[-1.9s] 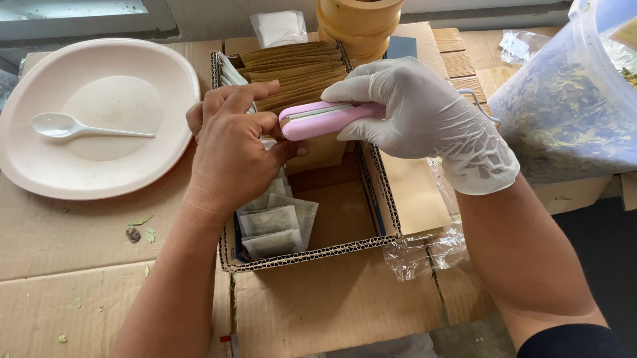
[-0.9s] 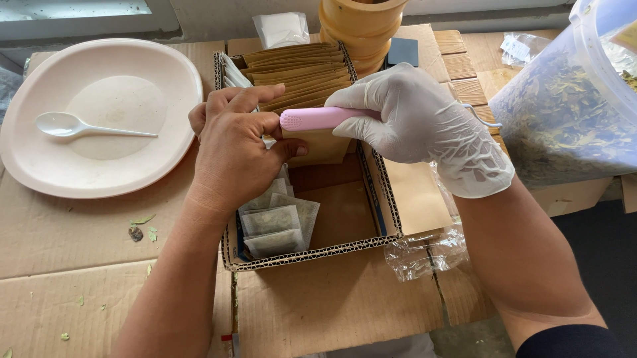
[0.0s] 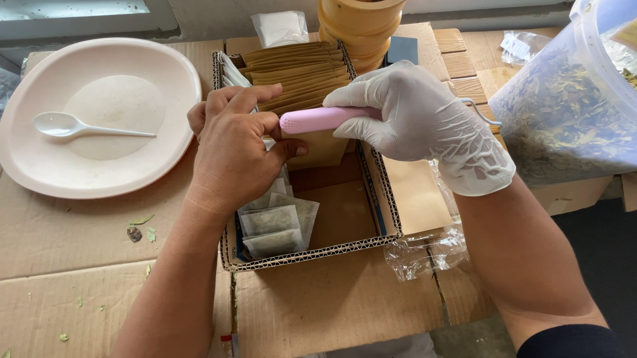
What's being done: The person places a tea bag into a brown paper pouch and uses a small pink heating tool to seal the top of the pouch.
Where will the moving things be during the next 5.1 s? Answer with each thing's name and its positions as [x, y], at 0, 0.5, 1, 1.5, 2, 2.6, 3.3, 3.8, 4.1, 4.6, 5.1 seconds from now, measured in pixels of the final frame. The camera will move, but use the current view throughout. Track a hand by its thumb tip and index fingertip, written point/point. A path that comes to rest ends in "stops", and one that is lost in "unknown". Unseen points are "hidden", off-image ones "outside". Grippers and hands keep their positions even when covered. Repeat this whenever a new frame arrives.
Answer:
pink heat sealer: [329, 119] [329, 119] [329, 119] [329, 119] [329, 119] [330, 113] [341, 90] [339, 113] [336, 121] [335, 122] [332, 125]
left hand: [305, 145]/[280, 148] [307, 145]/[293, 138] [302, 143]/[295, 135] [302, 143]/[287, 140] [304, 144]/[289, 138] [299, 145]/[286, 143] [302, 141]/[282, 133] [309, 151]/[288, 145] stops
right hand: [336, 132]/[340, 126] [336, 129]/[343, 132] [339, 129]/[344, 132] [337, 129]/[347, 132] [340, 127]/[347, 132] [338, 131]/[330, 116] [349, 114]/[332, 71] [349, 132]/[329, 99] [347, 141]/[326, 108] [348, 138]/[335, 119] [342, 141]/[327, 118]

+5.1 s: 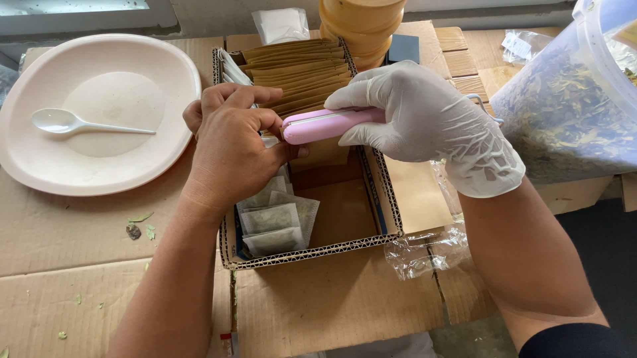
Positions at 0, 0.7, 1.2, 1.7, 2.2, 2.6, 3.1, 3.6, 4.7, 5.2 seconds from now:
right hand: [343, 139]/[328, 116] [344, 138]/[330, 129] [342, 137]/[329, 126] [342, 137]/[331, 130] [343, 136]/[328, 125] [342, 136]/[329, 124] [343, 135]/[328, 123] [343, 135]/[334, 130] [342, 135]/[333, 130] [343, 135]/[329, 125]

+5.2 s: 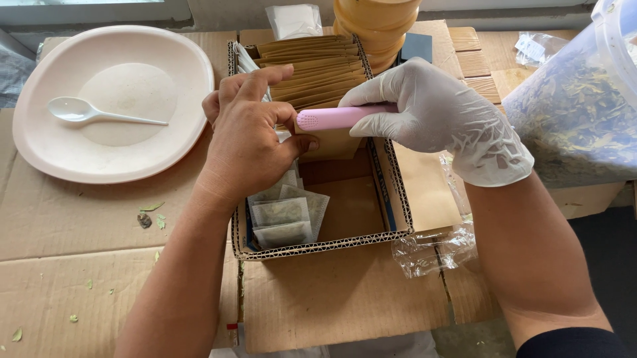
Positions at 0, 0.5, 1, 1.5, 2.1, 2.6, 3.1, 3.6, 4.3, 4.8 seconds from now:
pink heat sealer: [345, 117] [347, 112] [348, 109] [349, 108] [351, 108] [350, 110] [368, 86] [392, 75] [415, 99] [393, 119]
left hand: [313, 144]/[301, 138] [317, 146]/[302, 137] [319, 145]/[305, 136] [320, 146]/[301, 138] [322, 146]/[302, 140] [320, 146]/[304, 136] [322, 143]/[294, 143] [315, 120]/[293, 89] [424, 107]/[418, 85] [441, 101]/[405, 115]
right hand: [357, 130]/[343, 120] [355, 129]/[340, 116] [355, 128]/[340, 116] [358, 129]/[341, 113] [355, 128]/[342, 112] [356, 128]/[342, 113] [373, 114]/[355, 88] [385, 108]/[388, 86] [457, 124]/[430, 100] [427, 128]/[419, 120]

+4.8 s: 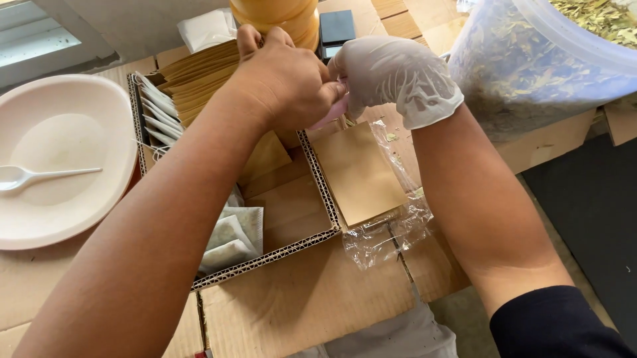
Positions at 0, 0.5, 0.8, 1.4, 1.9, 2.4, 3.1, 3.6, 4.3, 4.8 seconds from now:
pink heat sealer: [336, 103] [342, 109] [346, 117] stops
brown paper pouch: [267, 154] [267, 154] [267, 154] [267, 154] [226, 114] [240, 120] [232, 119] [226, 118] [230, 116] [233, 129]
left hand: [349, 82]/[328, 102] [352, 100]/[307, 95] [324, 69]/[315, 96] [225, 129]/[219, 82] [176, 97]/[163, 70] [188, 132]/[158, 79] [180, 111]/[165, 106] [210, 133]/[154, 76] [207, 130]/[169, 81] [219, 137]/[207, 122]
right hand: [362, 108]/[352, 101] [349, 124]/[340, 107] [339, 79]/[315, 72] [259, 115]/[229, 47] [246, 121]/[220, 41] [239, 100]/[202, 50] [222, 90]/[230, 85] [220, 88]/[238, 92] [250, 87]/[198, 30] [252, 105]/[197, 59]

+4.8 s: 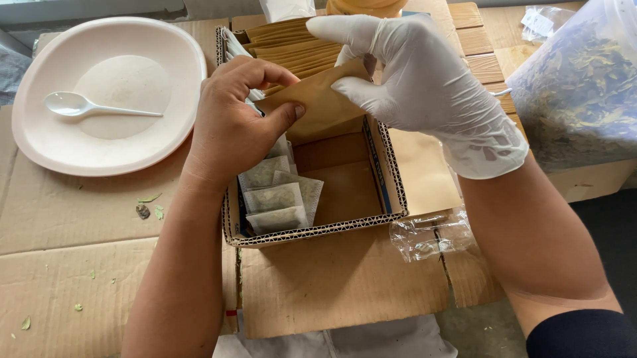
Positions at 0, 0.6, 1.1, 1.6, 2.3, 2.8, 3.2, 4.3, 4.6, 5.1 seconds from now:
brown paper pouch: [317, 101] [316, 110] [324, 114] [326, 120] [324, 121] [300, 130] stops
left hand: [300, 107]/[294, 89] [299, 107]/[290, 90] [303, 111]/[302, 106] [302, 113]/[302, 113] [307, 99]/[299, 85] [305, 107]/[298, 83] [306, 102]/[301, 64] [241, 97]/[244, 77] [266, 131]/[264, 122] [259, 154]/[255, 131]
right hand: [345, 82]/[312, 25] [327, 95]/[300, 46] [354, 98]/[314, 57] [357, 101]/[317, 63] [341, 103]/[317, 33] [335, 97]/[335, 23] [318, 113]/[319, 41] [299, 134]/[282, 90] [298, 142]/[281, 116] [301, 150]/[272, 134]

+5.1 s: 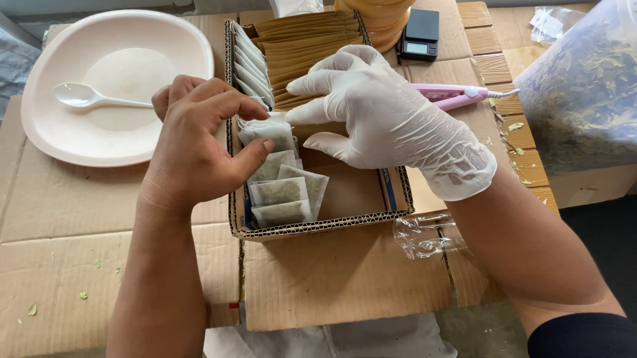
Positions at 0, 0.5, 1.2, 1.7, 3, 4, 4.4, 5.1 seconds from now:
pink heat sealer: [443, 96] [443, 96] [443, 96] [443, 96] [443, 96] [443, 96] [458, 95] [393, 76]
white tea bag: [269, 129] [269, 129] [270, 131] [289, 86] [336, 142] [361, 140] stops
left hand: [267, 148]/[263, 125] [270, 146]/[267, 136] [264, 137]/[264, 135] [266, 74]/[250, 75] [318, 130]/[312, 129] [498, 93]/[435, 79] [443, 110]/[429, 96] [373, 106]/[367, 73]
right hand: [308, 145]/[281, 128] [301, 145]/[273, 142] [300, 161]/[284, 155] [317, 131]/[313, 115] [320, 130]/[308, 103] [456, 90]/[432, 46] [462, 117]/[452, 85] [401, 91]/[361, 82]

